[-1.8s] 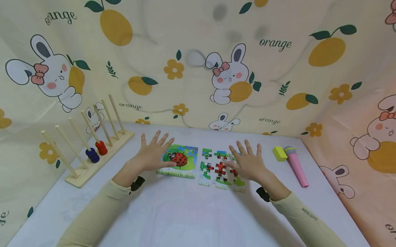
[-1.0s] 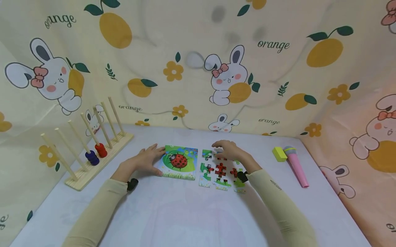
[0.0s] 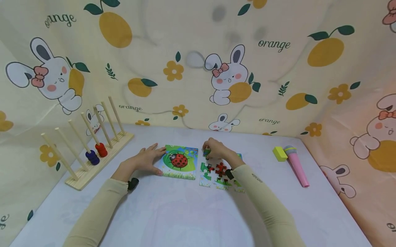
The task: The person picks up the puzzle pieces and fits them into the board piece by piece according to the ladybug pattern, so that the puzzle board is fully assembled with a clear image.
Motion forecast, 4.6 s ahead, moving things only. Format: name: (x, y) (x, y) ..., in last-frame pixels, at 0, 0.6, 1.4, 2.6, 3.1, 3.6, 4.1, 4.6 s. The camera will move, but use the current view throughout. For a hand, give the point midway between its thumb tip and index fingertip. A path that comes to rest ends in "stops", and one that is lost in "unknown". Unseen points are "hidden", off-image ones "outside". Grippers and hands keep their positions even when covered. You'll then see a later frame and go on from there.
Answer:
green corner puzzle piece: (207, 152) (207, 150) (187, 149) (171, 149) stops
right hand: (208, 154) (208, 153) (191, 146) (175, 151) (175, 151) (179, 161) (176, 160) (178, 157)

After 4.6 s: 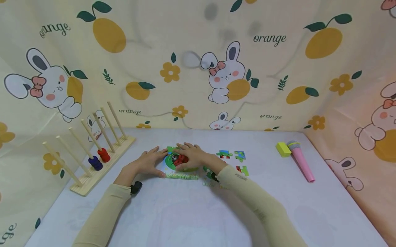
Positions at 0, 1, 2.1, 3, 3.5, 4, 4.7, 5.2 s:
blue-green edge puzzle piece: (223, 154) (223, 154) (223, 153) (223, 152) (207, 149) (186, 150) (183, 150) (182, 150)
right hand: (180, 158) (227, 152) (227, 153) (226, 151) (210, 147) (189, 150) (185, 151) (184, 151)

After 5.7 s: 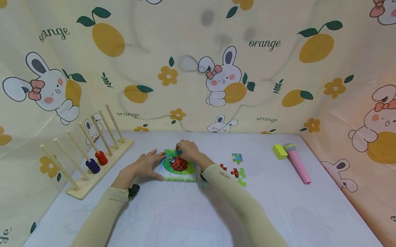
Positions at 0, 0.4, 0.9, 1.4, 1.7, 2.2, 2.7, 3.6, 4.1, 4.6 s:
right hand: (181, 154) (181, 154) (180, 151) (177, 168) unknown

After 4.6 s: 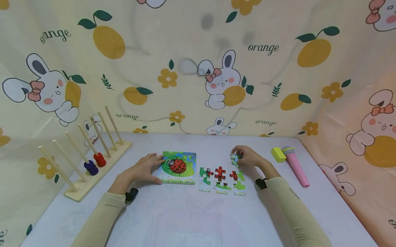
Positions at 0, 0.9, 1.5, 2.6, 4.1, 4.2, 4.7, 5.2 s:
blue corner puzzle piece: (235, 158) (196, 151) (191, 155) (190, 156) stops
right hand: (238, 158) (198, 150) (193, 154) (191, 158) (189, 159) stops

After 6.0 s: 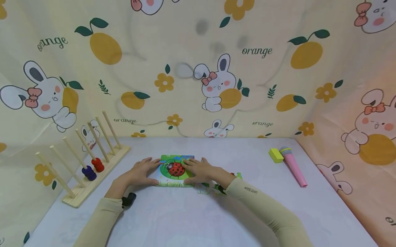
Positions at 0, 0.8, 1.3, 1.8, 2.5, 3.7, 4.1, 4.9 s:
ladybug head puzzle piece: (204, 175) (204, 175) (202, 174) (203, 173) (190, 164) (165, 167) stops
right hand: (186, 172) (207, 169) (206, 172) (206, 174) (193, 164) (167, 169) (167, 169) (168, 166)

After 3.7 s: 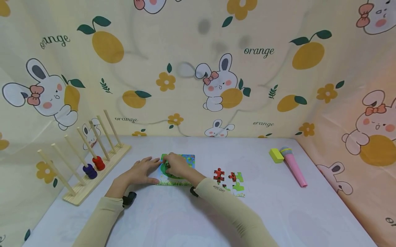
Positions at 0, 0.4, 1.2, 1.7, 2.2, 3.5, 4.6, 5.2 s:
right hand: (168, 168) (168, 168) (169, 165) (170, 182) unknown

